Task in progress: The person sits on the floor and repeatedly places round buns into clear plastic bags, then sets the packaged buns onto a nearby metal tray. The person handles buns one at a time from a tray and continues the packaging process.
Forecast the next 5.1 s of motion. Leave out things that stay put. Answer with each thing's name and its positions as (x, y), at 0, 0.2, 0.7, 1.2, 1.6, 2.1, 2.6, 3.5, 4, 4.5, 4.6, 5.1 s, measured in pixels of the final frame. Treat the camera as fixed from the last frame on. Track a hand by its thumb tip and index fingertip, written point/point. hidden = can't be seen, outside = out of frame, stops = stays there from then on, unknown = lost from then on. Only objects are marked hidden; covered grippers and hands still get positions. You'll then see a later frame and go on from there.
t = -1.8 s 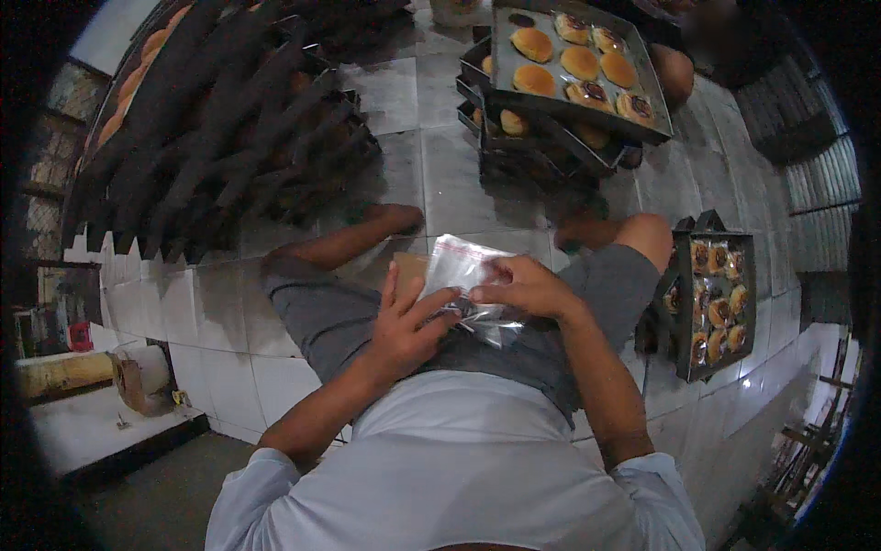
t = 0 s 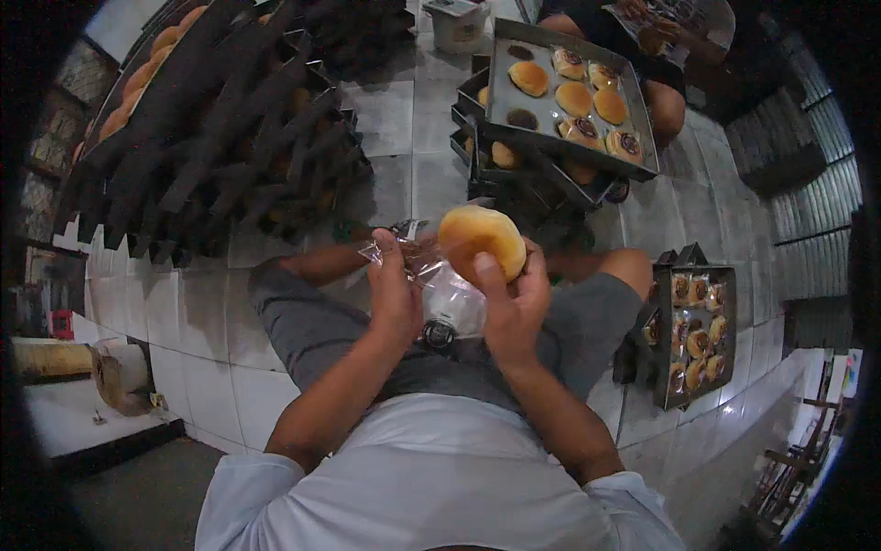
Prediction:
round golden bun: (482, 244) (470, 270) (403, 295) (431, 302) (449, 285) (473, 283) (459, 269) (529, 337) (542, 320) (516, 376) (517, 372) (529, 224)
clear plastic bag with logo: (410, 256) (425, 257) (386, 275) (428, 289) (441, 295) (467, 300) (458, 282) (529, 328) (538, 318) (514, 376) (516, 371) (528, 224)
left hand: (381, 226)/(420, 236) (423, 258)/(431, 244) (335, 266)/(393, 248) (395, 257)/(449, 271) (444, 323)/(434, 359) (420, 246)/(497, 259) (419, 245)/(467, 249) (547, 294)/(544, 288) (530, 267)/(525, 275) (484, 375)/(476, 369) (496, 371)/(486, 363) (439, 318)/(443, 308)
right hand: (477, 261)/(481, 237) (485, 278)/(481, 253) (417, 348)/(415, 293) (453, 296)/(456, 272) (480, 288)/(485, 281) (490, 362)/(496, 349) (427, 352)/(437, 335) (574, 319)/(572, 315) (609, 310)/(607, 319) (547, 402)/(547, 402) (561, 388)/(563, 384) (542, 252)/(562, 208)

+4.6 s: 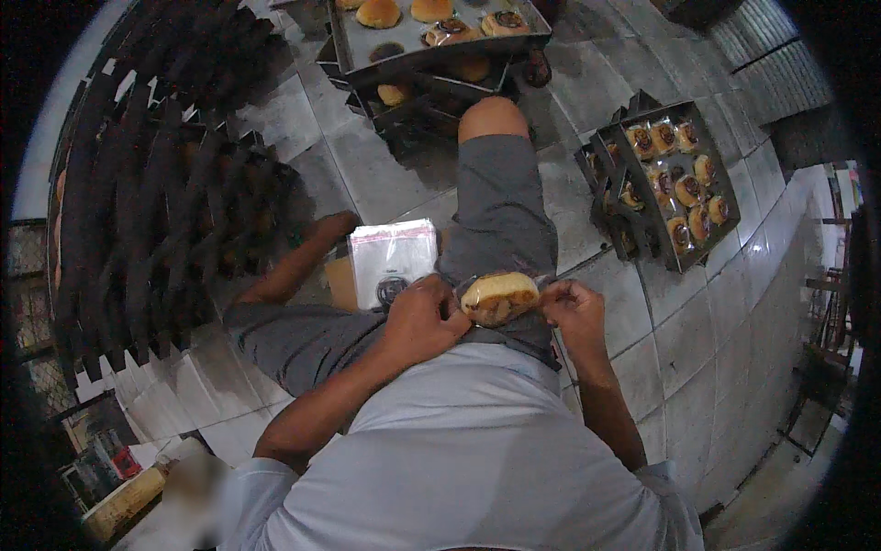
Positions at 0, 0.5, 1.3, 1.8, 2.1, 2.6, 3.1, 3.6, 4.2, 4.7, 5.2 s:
round golden bun: (498, 298) (431, 150) (399, 47) stops
clear plastic bag with logo: (498, 298) (431, 150) (400, 47) stops
round golden bun: (379, 12) (379, 12) (379, 12) (379, 12) (379, 12) (379, 12) (379, 12) (368, 25) (306, 222) (359, 207) (328, 251)
clear plastic bag with logo: (394, 264) (394, 264) (389, 258) (385, 264) (376, 226) (345, 279) (316, 296) (294, 274) (288, 203) (303, 229) (318, 236)
left hand: (460, 310)/(448, 306) (382, 284)/(381, 273) (384, 303)/(383, 294) (395, 308)/(376, 281) (394, 253)/(410, 250) (293, 289)/(299, 290) (294, 279)/(298, 277) (272, 256)/(287, 256) (277, 209)/(295, 207) (323, 246)/(311, 213) (301, 261)/(331, 233)
right hand: (545, 296)/(547, 291) (432, 173)/(428, 119) (401, 269)/(406, 232) (421, 236)/(412, 227) (417, 227)/(412, 221) (415, 264)/(421, 264) (376, 96)/(404, 87) (354, 22)/(369, 24) (333, 251)/(327, 183) (373, 235)/(366, 192) (337, 246)/(333, 215)

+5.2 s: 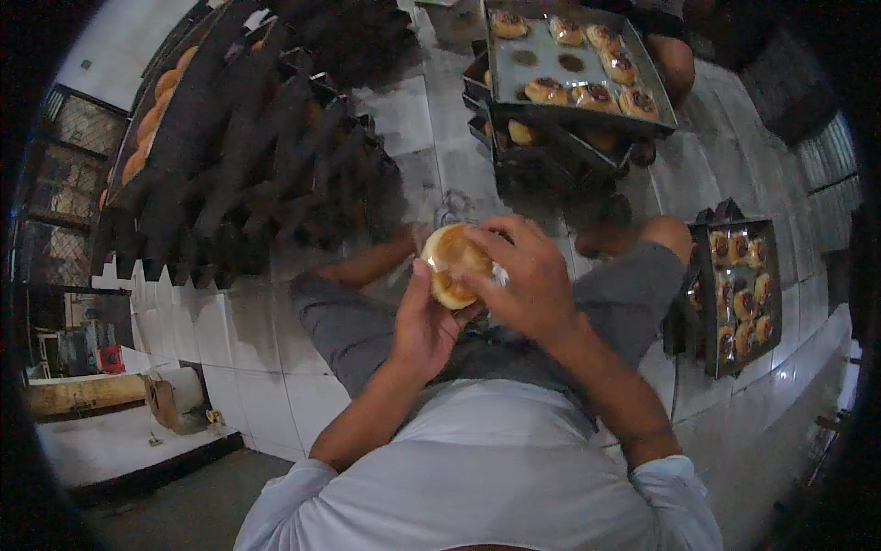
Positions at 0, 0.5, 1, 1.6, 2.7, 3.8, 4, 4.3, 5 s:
round golden bun: (545, 92) (545, 92) (545, 92) (545, 92) (545, 92) (545, 92) (545, 92) (550, 96) (728, 289)
clear plastic bag with logo: (545, 92) (545, 92) (545, 92) (545, 92) (545, 92) (545, 92) (545, 92) (550, 96) (728, 289)
round golden bun: (454, 264) (482, 265) (511, 277) (563, 309) (604, 261) (546, 34) (503, 54) (521, 60) (747, 232)
clear plastic bag with logo: (453, 248) (477, 277) (512, 280) (562, 317) (602, 261) (546, 34) (503, 54) (521, 58) (748, 231)
metal baking tray: (574, 66) (574, 66) (574, 66) (574, 66) (574, 66) (574, 66) (570, 65) (579, 70) (764, 270)
left hand: (423, 264)/(452, 248) (405, 265)/(456, 267) (434, 232)/(521, 232) (524, 261)/(577, 269) (564, 236)/(557, 238) (374, 280)/(371, 275) (368, 290)/(368, 286) (388, 278)/(386, 275) (384, 285)/(380, 278)
right hand: (468, 265)/(476, 235) (497, 272)/(498, 262) (473, 365)/(475, 352) (579, 380)/(600, 300) (659, 283)/(662, 294) (565, 55)/(582, 31) (590, 88)/(570, 118) (603, 101)/(593, 114) (751, 335)/(738, 327)

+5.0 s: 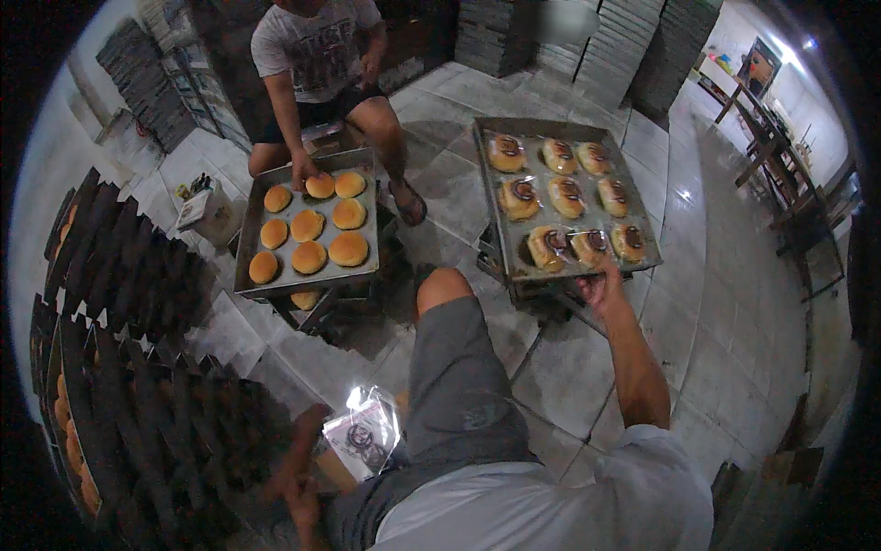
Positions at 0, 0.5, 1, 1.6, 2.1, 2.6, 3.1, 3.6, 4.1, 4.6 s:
round golden bun: (548, 248) (565, 257) (556, 255) stops
clear plastic bag with logo: (548, 248) (565, 257) (556, 255) stops
round golden bun: (519, 198) (540, 217) stops
clear plastic bag with logo: (519, 197) (540, 216) stops
metal baking tray: (566, 198) (577, 217) (570, 214) stops
round golden bun: (348, 249) (348, 249) (348, 249) (348, 249) (350, 245) (343, 236) (314, 422) (321, 426) (313, 441) (327, 434)
clear plastic bag with logo: (363, 435) (363, 435) (364, 423) (317, 382) (295, 473) (286, 472) (287, 435) (275, 422) (307, 429) (325, 434)
left hand: (312, 481)/(306, 479) (301, 483)/(298, 484) (326, 474)/(322, 471) (318, 414)/(334, 393) (278, 465)/(290, 472) (263, 466)/(275, 465) (268, 440)/(291, 420) (309, 455)/(278, 435) (292, 458)/(304, 433) (320, 455)/(330, 453)
right hand: (599, 255)/(585, 260) (607, 258)/(596, 272) (353, 378)/(356, 357) (327, 356)/(328, 355) (334, 234)/(346, 228) (330, 242)/(344, 222) (310, 448)/(310, 413) (323, 437)/(308, 421) (326, 479)/(311, 461) (328, 429)/(326, 422)

